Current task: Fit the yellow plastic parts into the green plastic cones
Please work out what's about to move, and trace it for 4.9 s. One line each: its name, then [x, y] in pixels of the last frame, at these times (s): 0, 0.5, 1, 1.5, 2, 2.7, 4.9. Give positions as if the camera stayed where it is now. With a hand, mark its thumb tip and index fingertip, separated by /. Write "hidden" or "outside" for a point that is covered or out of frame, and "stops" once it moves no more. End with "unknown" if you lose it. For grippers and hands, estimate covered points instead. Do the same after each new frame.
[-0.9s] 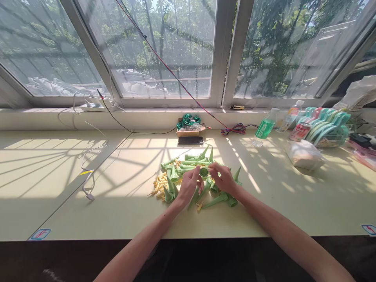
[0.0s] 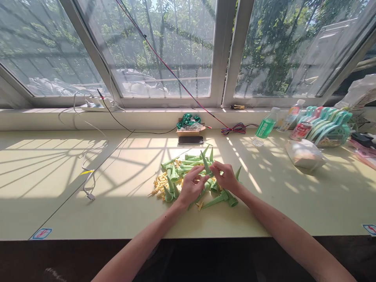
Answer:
right hand: [211, 167]/[217, 175] [211, 166]/[217, 175] [204, 177]/[216, 178] [209, 172]/[214, 179] [212, 169]/[215, 179] [209, 171]/[216, 179] [208, 168]/[212, 175]

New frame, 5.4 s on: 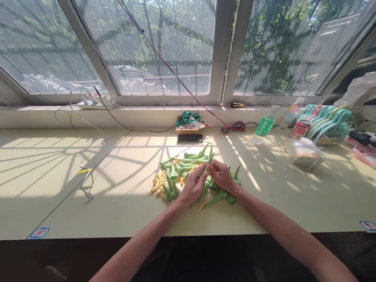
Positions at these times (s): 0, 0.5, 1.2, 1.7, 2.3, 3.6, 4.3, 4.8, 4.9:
green plastic cone: [209, 164] [207, 168] [208, 171] [207, 171] [207, 171] [208, 172] stops
left hand: [207, 173]/[208, 162] [208, 175]/[207, 166] [209, 177]/[210, 174] [210, 177]/[208, 168] [210, 176]/[210, 166] [212, 179]/[211, 167] [210, 178]/[212, 173] stops

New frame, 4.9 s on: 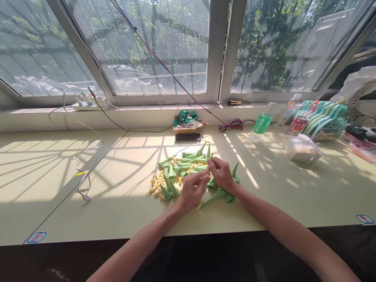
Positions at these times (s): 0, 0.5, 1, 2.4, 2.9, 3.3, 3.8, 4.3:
green plastic cone: [205, 174] [206, 172] [206, 169] [216, 176] [215, 186] [215, 186] [214, 178] [194, 163]
small yellow plastic part: hidden hidden hidden hidden hidden [173, 160] [177, 152] [209, 161]
left hand: [208, 178]/[211, 172] [210, 179]/[209, 166] [204, 173]/[205, 168] [217, 192]/[220, 190] [220, 195]/[220, 194] [219, 194]/[222, 196] [217, 190]/[219, 186] [198, 168]/[198, 162]
right hand: [208, 160]/[216, 170] [209, 160]/[216, 169] [209, 160]/[215, 169] [187, 156]/[189, 159] [175, 160]/[174, 160] [177, 160]/[177, 162] [179, 151]/[179, 155] [212, 164]/[207, 164]

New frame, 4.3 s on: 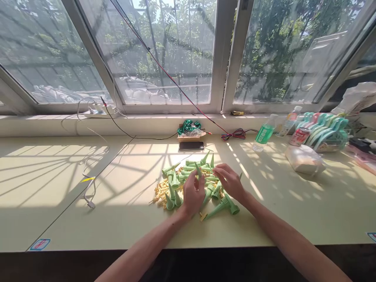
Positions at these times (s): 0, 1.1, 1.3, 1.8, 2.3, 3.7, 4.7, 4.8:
green plastic cone: [199, 172] [201, 171] [202, 171] [203, 172] [204, 172] stops
right hand: [216, 173]/[211, 173] [217, 174]/[212, 173] [215, 175]/[211, 174] [214, 176]/[210, 174] [214, 175]/[211, 174] [214, 174]/[216, 183] [213, 175]/[212, 179] [213, 174]/[212, 179]

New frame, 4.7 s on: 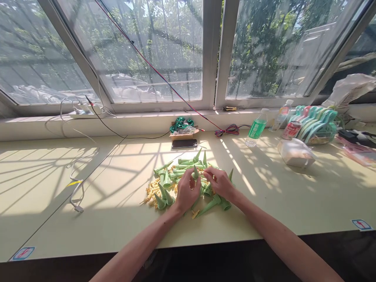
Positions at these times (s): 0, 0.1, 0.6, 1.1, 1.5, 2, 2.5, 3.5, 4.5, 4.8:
right hand: [205, 173]/[205, 177] [205, 173]/[205, 178] [204, 174]/[205, 178] [204, 175]/[203, 174] [204, 174]/[204, 177] [205, 174]/[206, 179] [205, 175]/[207, 180] [205, 175]/[212, 183] [205, 175]/[206, 178] [205, 176]/[206, 177]

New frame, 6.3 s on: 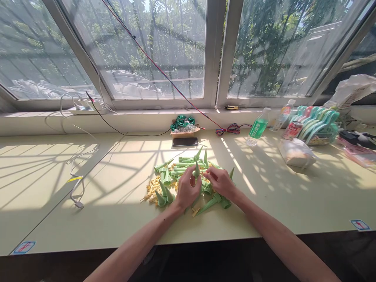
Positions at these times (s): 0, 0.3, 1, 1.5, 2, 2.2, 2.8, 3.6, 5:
green plastic cone: [197, 171] [197, 170] [197, 174] [196, 176] [196, 177] [196, 177] stops
left hand: [200, 176]/[201, 168] [200, 176]/[200, 168] [201, 177]/[201, 172] [203, 177]/[204, 172] [202, 175]/[204, 175] [202, 175]/[204, 175] [201, 176]/[204, 177] [201, 176]/[204, 177] [202, 178]/[203, 181]

